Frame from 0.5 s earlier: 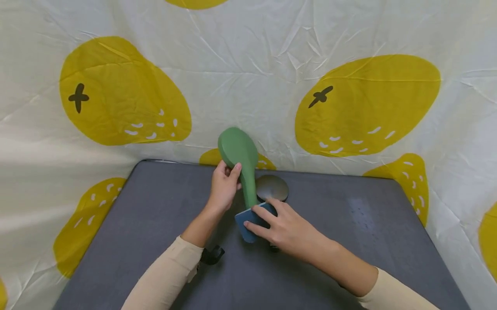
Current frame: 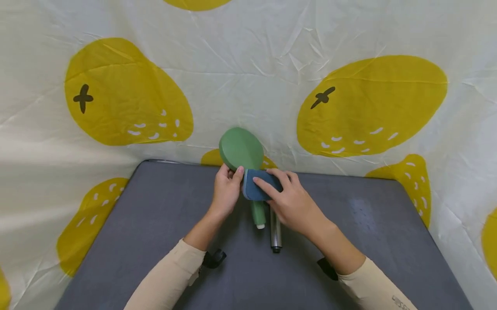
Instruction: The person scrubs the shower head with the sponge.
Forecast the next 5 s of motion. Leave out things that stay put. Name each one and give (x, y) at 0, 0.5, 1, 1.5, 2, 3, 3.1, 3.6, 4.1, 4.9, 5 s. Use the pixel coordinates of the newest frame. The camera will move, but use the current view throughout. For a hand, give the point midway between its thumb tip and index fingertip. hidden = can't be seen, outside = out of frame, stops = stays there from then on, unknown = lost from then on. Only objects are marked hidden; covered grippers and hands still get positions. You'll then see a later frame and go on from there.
green shower head: (246, 164) (246, 163) (241, 158) (244, 162) (237, 160) (233, 162) (231, 160) (237, 162) (241, 168) (234, 187) (233, 189)
blue sponge: (260, 185) (267, 182) (269, 214) (267, 192) (264, 191) (252, 220) (255, 217) (269, 218) (257, 227) (301, 203) (305, 202)
left hand: (246, 165) (244, 163) (236, 158) (240, 161) (234, 156) (229, 155) (228, 154) (231, 156) (236, 162) (232, 182) (231, 184)
right hand: (266, 191) (274, 185) (275, 212) (272, 190) (271, 196) (260, 227) (263, 224) (278, 222) (265, 233) (306, 210) (310, 210)

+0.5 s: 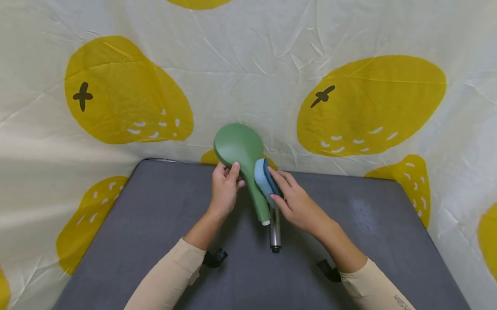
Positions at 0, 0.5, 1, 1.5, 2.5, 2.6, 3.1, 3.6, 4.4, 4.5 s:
green shower head: (245, 162) (241, 156) (243, 160) (237, 158) (233, 160) (231, 159) (237, 161) (240, 167) (234, 186) (233, 188)
blue sponge: (266, 181) (269, 213) (266, 191) (264, 190) (252, 219) (255, 216) (269, 216) (257, 226) (301, 202) (305, 201)
left hand: (244, 162) (236, 156) (240, 160) (233, 154) (229, 154) (228, 153) (231, 155) (236, 161) (232, 181) (230, 183)
right hand: (274, 183) (275, 211) (271, 188) (270, 195) (259, 225) (263, 223) (278, 220) (265, 231) (305, 209) (310, 209)

